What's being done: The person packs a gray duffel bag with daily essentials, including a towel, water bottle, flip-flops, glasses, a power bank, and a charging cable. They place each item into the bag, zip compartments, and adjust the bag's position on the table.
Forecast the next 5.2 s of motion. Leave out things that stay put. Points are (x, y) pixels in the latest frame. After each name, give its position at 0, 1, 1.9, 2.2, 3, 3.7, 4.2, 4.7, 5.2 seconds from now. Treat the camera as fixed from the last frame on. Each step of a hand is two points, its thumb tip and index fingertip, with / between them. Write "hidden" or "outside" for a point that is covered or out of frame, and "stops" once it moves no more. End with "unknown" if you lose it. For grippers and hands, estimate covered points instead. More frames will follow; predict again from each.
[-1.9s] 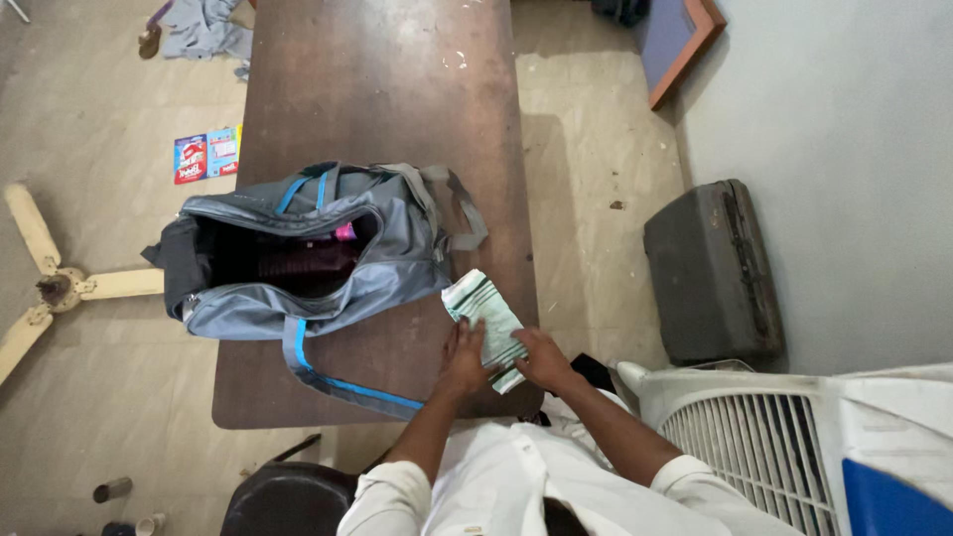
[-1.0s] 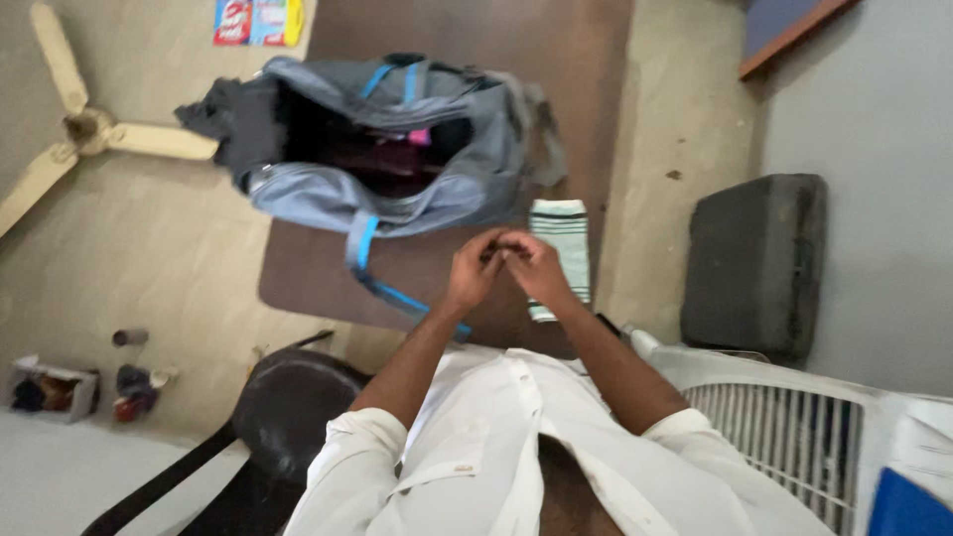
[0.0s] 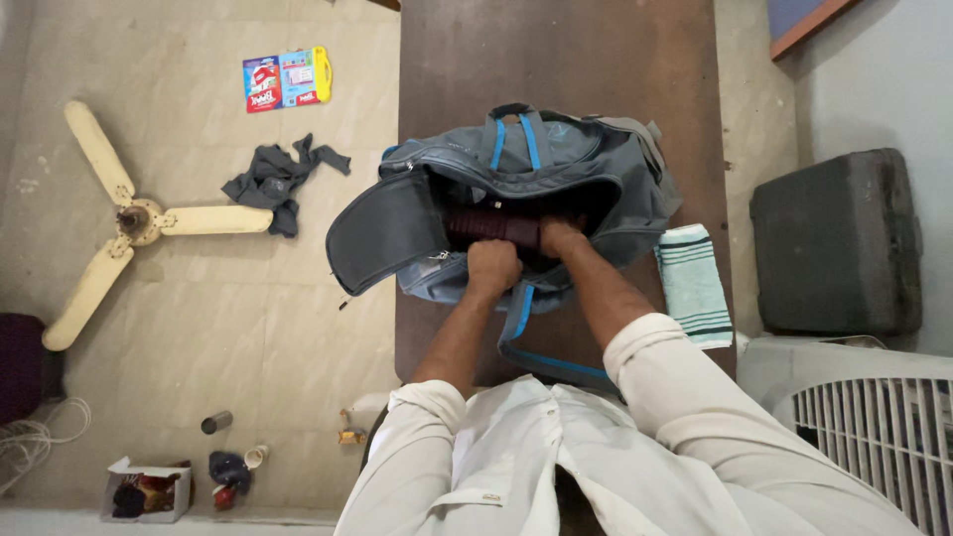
gray duffel bag with blue trim: (514, 201) (474, 210) (474, 210) (474, 210) (531, 206) (526, 210) stops
maroon water bottle: (499, 228) (718, 303) (639, 305) (697, 321) stops
purple bottle with pink spout: (497, 174) (497, 174) (497, 174) (497, 174) (509, 202) (517, 222) (598, 234) (682, 309) (708, 402)
left hand: (512, 263)/(505, 262) (694, 321)/(683, 258) (632, 325)/(626, 273) (586, 291)/(587, 263) (506, 216)/(484, 171) (506, 223)/(484, 173) (597, 260)/(598, 207) (660, 327)/(659, 270) (692, 408)/(694, 364)
right hand: (540, 242)/(539, 213) (676, 322)/(702, 272) (638, 327)/(642, 286) (601, 291)/(608, 277) (536, 200)/(535, 170) (525, 231)/(532, 221) (588, 240)/(612, 211) (666, 331)/(710, 284) (694, 425)/(709, 380)

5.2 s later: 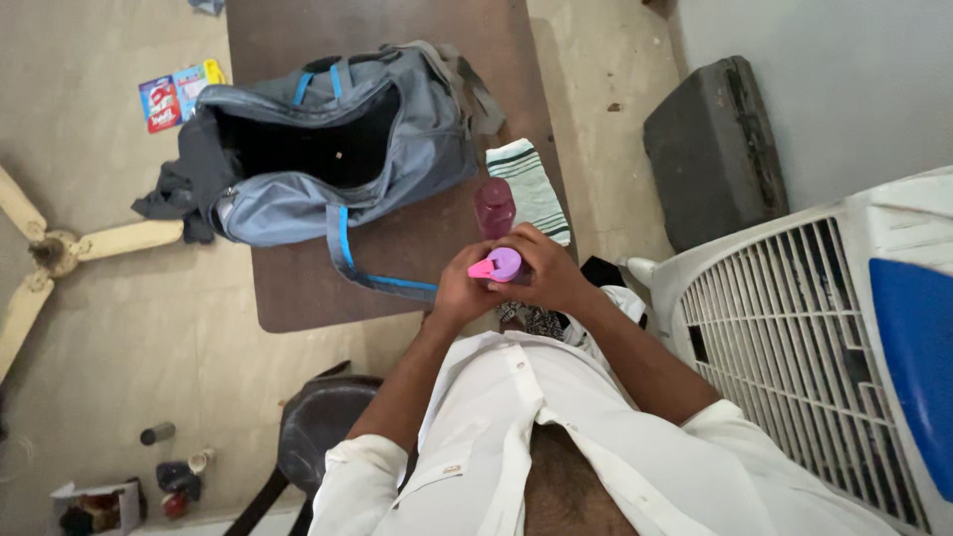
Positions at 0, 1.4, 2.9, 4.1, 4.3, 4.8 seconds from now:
purple bottle with pink spout: (500, 266) (522, 277) stops
dark-framed glasses: hidden hidden (329, 167) (560, 235) (580, 232) (578, 207)
thin black charging cable: hidden hidden hidden (475, 244) (503, 240) (525, 214)
left hand: (511, 287)/(500, 244) (341, 236)/(336, 214) (351, 216)/(322, 153) (468, 233)/(472, 228) (436, 223)/(444, 237) (376, 210)/(393, 212)
right hand: (491, 289)/(495, 245) (354, 229)/(350, 226) (360, 187)/(362, 175) (542, 239)/(552, 215) (587, 212)/(582, 205) (591, 192)/(586, 189)

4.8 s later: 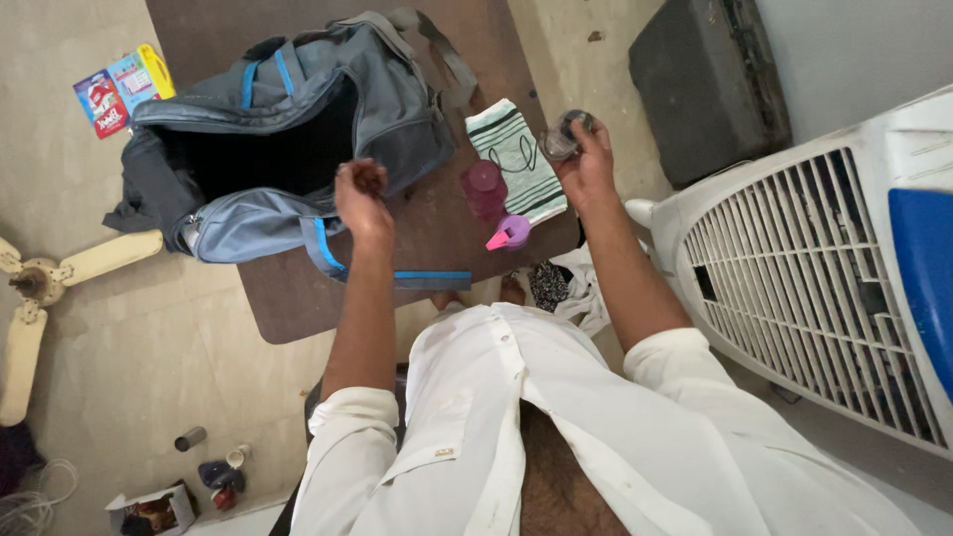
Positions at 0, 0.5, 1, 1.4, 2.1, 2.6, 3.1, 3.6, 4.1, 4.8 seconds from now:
gray duffel bag with blue trim: (290, 146) (290, 146) (290, 146) (290, 146) (290, 146) (338, 161) (330, 163) (319, 165) (307, 164) (326, 152)
dark-framed glasses: (566, 137) (568, 81) (526, 158) (523, 162) (475, 182) (422, 204) stops
thin black charging cable: (508, 153) (470, 181) (444, 222) (438, 244) stops
left hand: (341, 165)/(361, 166) (366, 181)/(396, 186) (447, 222)/(418, 210) (418, 228)/(383, 225) (352, 249)/(340, 233) (287, 240)/(276, 222) (252, 260)/(221, 265) (145, 257)/(152, 262) (245, 235)/(234, 222) (217, 236)/(208, 226)
right hand: (581, 119)/(575, 117) (589, 80)/(583, 76) (529, 165)/(543, 142) (539, 163)/(537, 157) (380, 238)/(376, 231) (391, 235)/(385, 192) (374, 216)/(388, 177) (366, 230)/(365, 190) (348, 242)/(339, 215) (234, 241)/(229, 224)

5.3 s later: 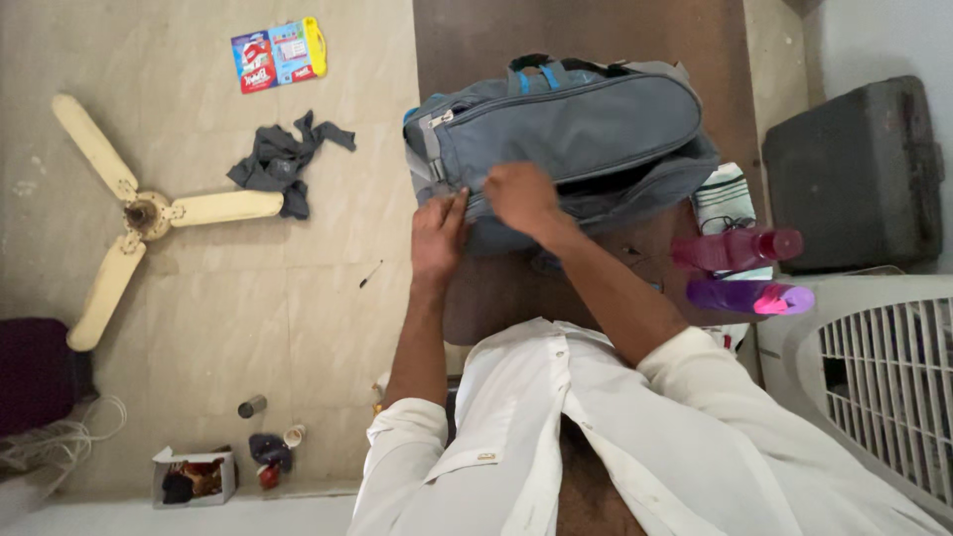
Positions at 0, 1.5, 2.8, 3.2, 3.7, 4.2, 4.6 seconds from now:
gray duffel bag with blue trim: (563, 149) (459, 156) (452, 171) (433, 170) (503, 170) (546, 166) (556, 159)
left hand: (468, 225)/(465, 190) (513, 198)/(521, 220) (483, 231)/(471, 251) (452, 204)/(414, 184) (488, 198)/(472, 140) (519, 189)/(493, 172) (558, 171)/(548, 128)
right hand: (488, 180)/(500, 186) (549, 217)/(562, 225) (530, 172)/(506, 160) (484, 184)/(482, 167) (587, 205)/(609, 201) (593, 204)/(607, 207) (615, 138)/(623, 126)

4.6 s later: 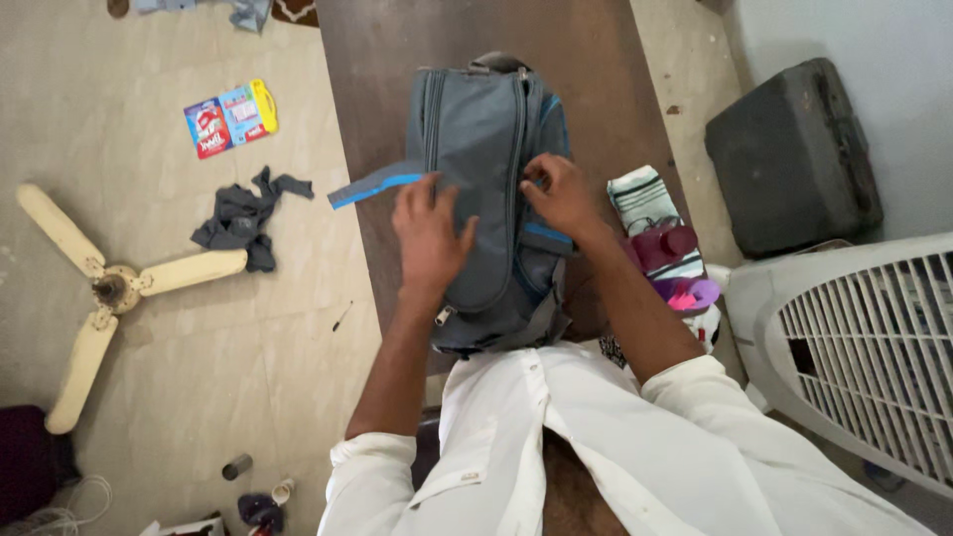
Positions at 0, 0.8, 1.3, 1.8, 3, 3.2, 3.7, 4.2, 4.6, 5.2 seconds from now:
gray duffel bag with blue trim: (484, 205) (485, 183) (481, 170) (470, 202) (473, 174) (475, 173) (470, 207) (461, 192) (456, 193) (445, 195)
left hand: (471, 224)/(454, 187) (482, 57)/(487, 52) (489, 38)/(492, 40) (501, 120)/(525, 117) (507, 143)/(523, 118) (515, 269)/(529, 246) (522, 292)/(522, 278) (502, 287)/(504, 274) (481, 275)/(478, 268) (473, 288)/(470, 293)
right hand: (526, 184)/(531, 172) (505, 65)/(511, 53) (516, 74)/(520, 79) (519, 135)/(522, 137) (524, 248)/(535, 252) (527, 266)/(530, 257) (539, 296)/(527, 285) (523, 260)/(496, 241) (500, 262)/(483, 250) (481, 268)/(466, 258)

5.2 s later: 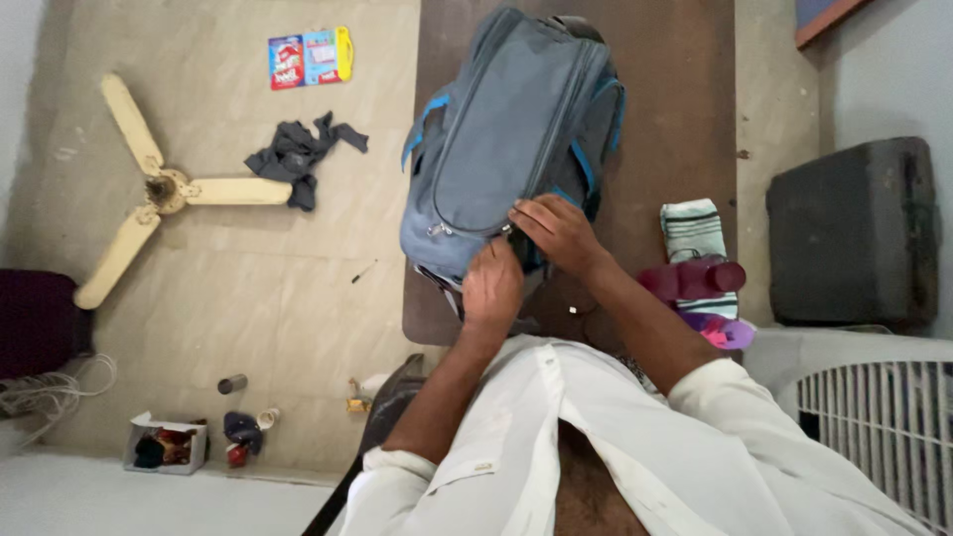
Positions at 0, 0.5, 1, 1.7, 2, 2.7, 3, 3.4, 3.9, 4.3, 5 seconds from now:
gray duffel bag with blue trim: (509, 146) (509, 148) (518, 145) (520, 149) (525, 148) (526, 144) (528, 147) (539, 155) (545, 157) (542, 160) (501, 154)
left hand: (509, 248)/(505, 252) (493, 245)/(481, 252) (453, 219)/(445, 224) (437, 242)/(413, 228) (448, 247)/(429, 239) (506, 263)/(492, 244) (561, 272)/(562, 248) (559, 280)/(551, 268) (475, 239)/(421, 221) (564, 234)/(548, 196) (465, 199)/(455, 177)
right hand: (524, 228)/(513, 214) (524, 218)/(521, 207) (535, 210)/(533, 201) (537, 260)/(566, 259) (576, 219)/(578, 218) (583, 188)/(576, 185) (573, 240)/(588, 222) (621, 217)/(647, 191) (523, 199)/(524, 186) (570, 227)/(587, 207) (501, 262)/(508, 272)

